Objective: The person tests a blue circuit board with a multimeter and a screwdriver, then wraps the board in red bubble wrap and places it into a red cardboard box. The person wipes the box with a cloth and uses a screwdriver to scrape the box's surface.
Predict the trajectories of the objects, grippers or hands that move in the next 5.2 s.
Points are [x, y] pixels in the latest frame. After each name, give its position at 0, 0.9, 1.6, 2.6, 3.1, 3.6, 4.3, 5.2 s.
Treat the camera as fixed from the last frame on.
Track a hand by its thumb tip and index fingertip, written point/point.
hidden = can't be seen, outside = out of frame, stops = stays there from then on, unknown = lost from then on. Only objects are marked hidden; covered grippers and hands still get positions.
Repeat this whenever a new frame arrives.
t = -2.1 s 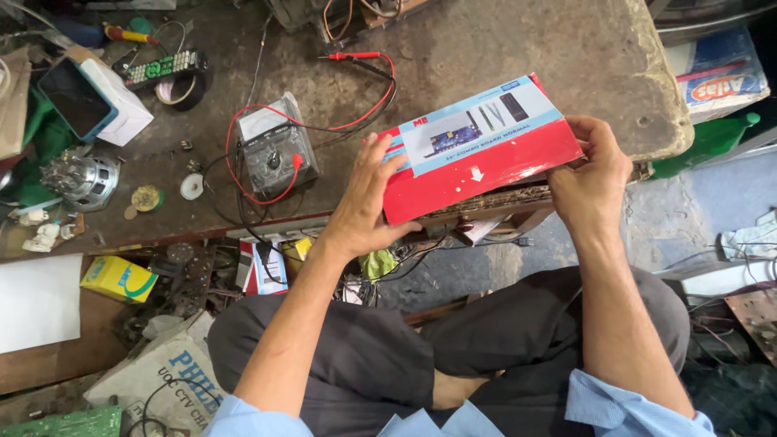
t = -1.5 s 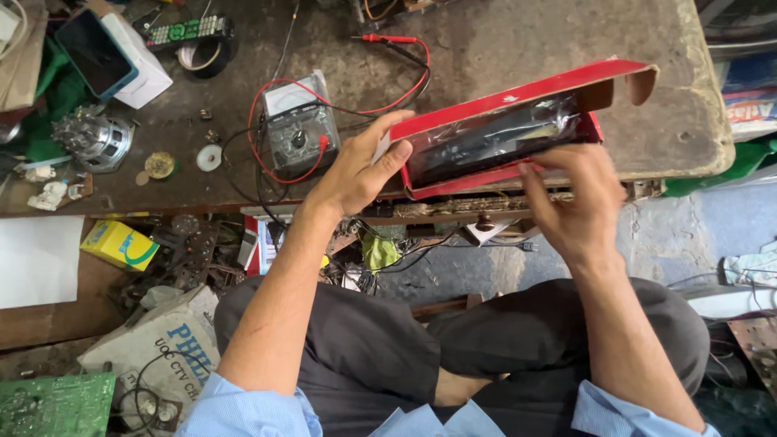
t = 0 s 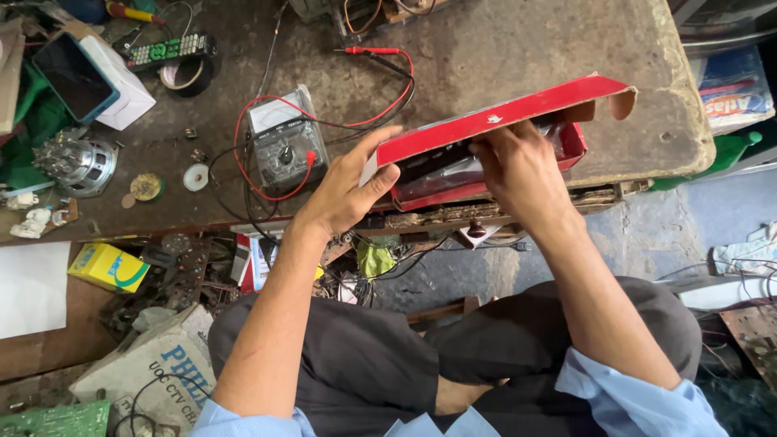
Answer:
red and blue cardboard box: [488, 143] [483, 160] [472, 168] [471, 166] [468, 160] [493, 167] [488, 163] [405, 190]
left hand: [402, 175]/[398, 128] [397, 221]/[408, 153] [457, 220]/[423, 122] [457, 230]/[434, 116] [393, 247]/[414, 146] [423, 227]/[419, 171] [468, 220]/[449, 126] [348, 254]/[349, 223]
right hand: [480, 149]/[479, 135] [582, 204]/[614, 159] [555, 187]/[565, 173] [557, 210]/[558, 187] [545, 177]/[556, 166] [544, 171]/[559, 158] [533, 192]/[521, 156] [430, 217]/[482, 142]

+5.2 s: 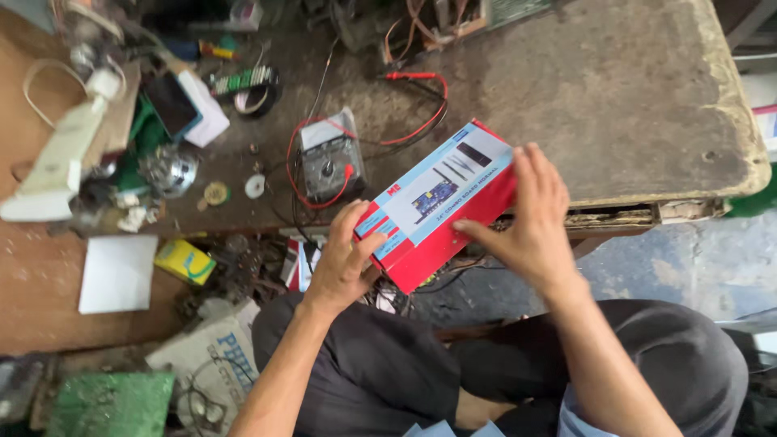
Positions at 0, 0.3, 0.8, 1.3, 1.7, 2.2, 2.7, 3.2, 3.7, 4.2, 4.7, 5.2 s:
red and blue cardboard box: [437, 204] [453, 197] [463, 200] [466, 204] [455, 208] [421, 201] [419, 201] [428, 197] [433, 198] [445, 181] [444, 173] [449, 172]
left hand: [383, 262]/[382, 232] [402, 252]/[388, 221] [440, 301]/[360, 206] [431, 284]/[358, 204] [409, 280]/[367, 203] [335, 233]/[363, 212] [362, 239]/[350, 206] [375, 241]/[352, 201] [379, 227]/[353, 196] [387, 207]/[355, 175] [298, 158]/[369, 159] [333, 158]/[372, 159]
right hand: [461, 230]/[513, 160] [482, 231]/[547, 142] [508, 226]/[565, 154] [543, 217]/[561, 177] [530, 220]/[561, 166] [499, 207]/[533, 150] [530, 194]/[541, 150] [541, 179]/[545, 157] [553, 160]/[555, 150] [548, 167]/[562, 135] [537, 166]/[564, 121] [539, 162]/[571, 111]

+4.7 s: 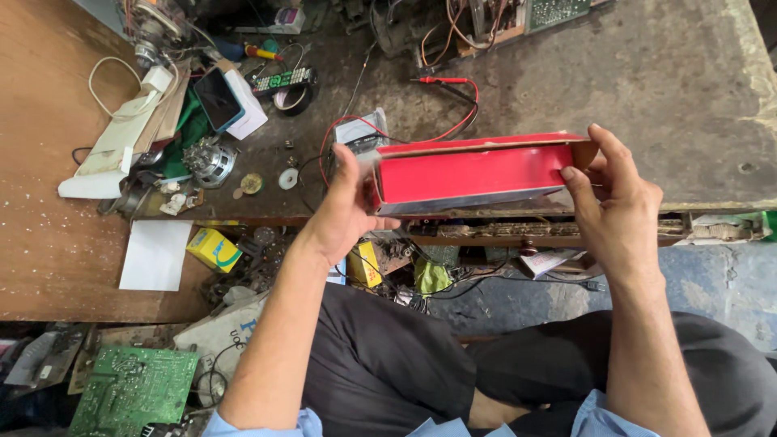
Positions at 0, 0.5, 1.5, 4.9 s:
red and blue cardboard box: [474, 174] [478, 173] [460, 169] [456, 177]
left hand: [337, 151]/[401, 158] [371, 152]/[404, 158] [374, 152]/[393, 157] unknown
right hand: [567, 172]/[596, 128] [568, 168]/[603, 119] [550, 182]/[573, 145] outside

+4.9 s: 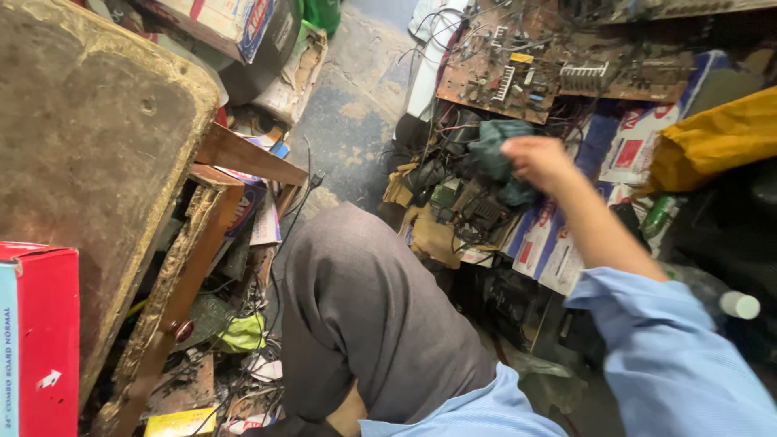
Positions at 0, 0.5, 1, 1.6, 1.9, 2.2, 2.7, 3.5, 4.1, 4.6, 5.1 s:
red and blue cardboard box: [36, 342] [6, 352] outside outside outside outside outside [14, 313] outside outside outside
dark green plaid cloth: [500, 158] [651, 60] outside outside [249, 340] outside [1, 393] outside [24, 81] outside outside
right hand: [497, 140]/[497, 136] [737, 37]/outside unknown

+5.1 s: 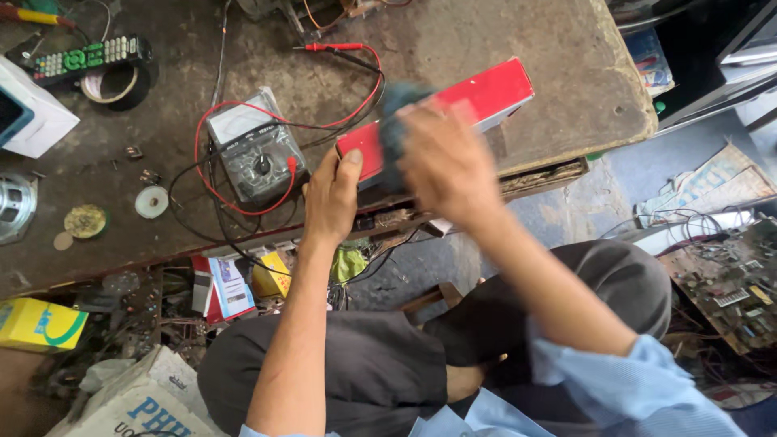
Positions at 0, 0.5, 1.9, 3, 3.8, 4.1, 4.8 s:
red and blue cardboard box: [437, 127] [440, 149] [441, 147] [445, 114] [451, 137] [469, 129] [475, 145]
dark green plaid cloth: [401, 131] [482, 100] [496, 94] [474, 79] [549, 74] [371, 160] [407, 157]
left hand: [351, 155]/[357, 150] [415, 216]/[363, 146] [416, 222]/[359, 156] [384, 168]/[365, 151] [415, 208]/[365, 142] [414, 219]/[379, 154] [423, 239]/[373, 167]
right hand: [422, 157]/[421, 140] [493, 115]/[496, 89] [457, 119]/[446, 87] [467, 125]/[472, 91] [583, 32]/[574, 37] [385, 187]/[380, 148] [423, 148]/[427, 143]

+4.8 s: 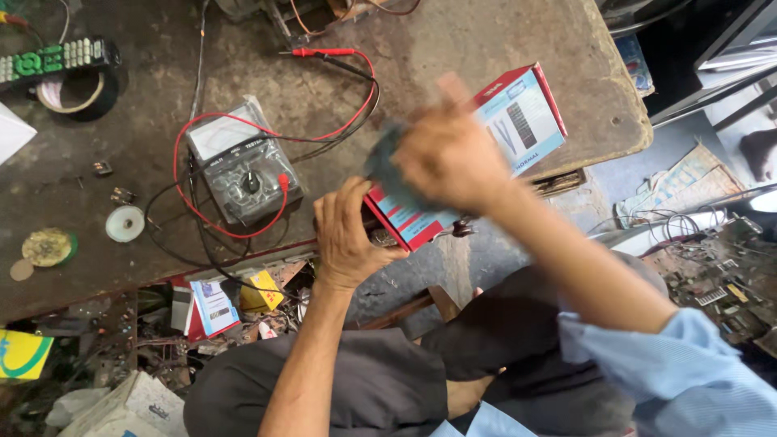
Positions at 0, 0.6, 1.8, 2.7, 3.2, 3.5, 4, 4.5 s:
red and blue cardboard box: [467, 155] [454, 156] [456, 147] [440, 140] [454, 143] stops
dark green plaid cloth: [398, 168] [441, 132] [420, 165] [762, 119] [659, 173] [658, 176] [600, 189] [621, 265]
thin dark wire piece: hidden hidden hidden hidden hidden [579, 288] [464, 322] [468, 206]
left hand: [416, 251]/[364, 179] [415, 236]/[365, 169] [405, 231]/[365, 156] [399, 216]/[344, 137] [567, 293]/[526, 202] [536, 266]/[539, 279] [479, 228]/[492, 253] [428, 221]/[446, 230]
right hand: [415, 159]/[418, 153] [464, 161]/[443, 127] [435, 209]/[423, 174] [745, 90]/[746, 74] [665, 152]/[647, 120] [656, 151]/[646, 117] [608, 171]/[594, 152] [639, 229]/[601, 212]

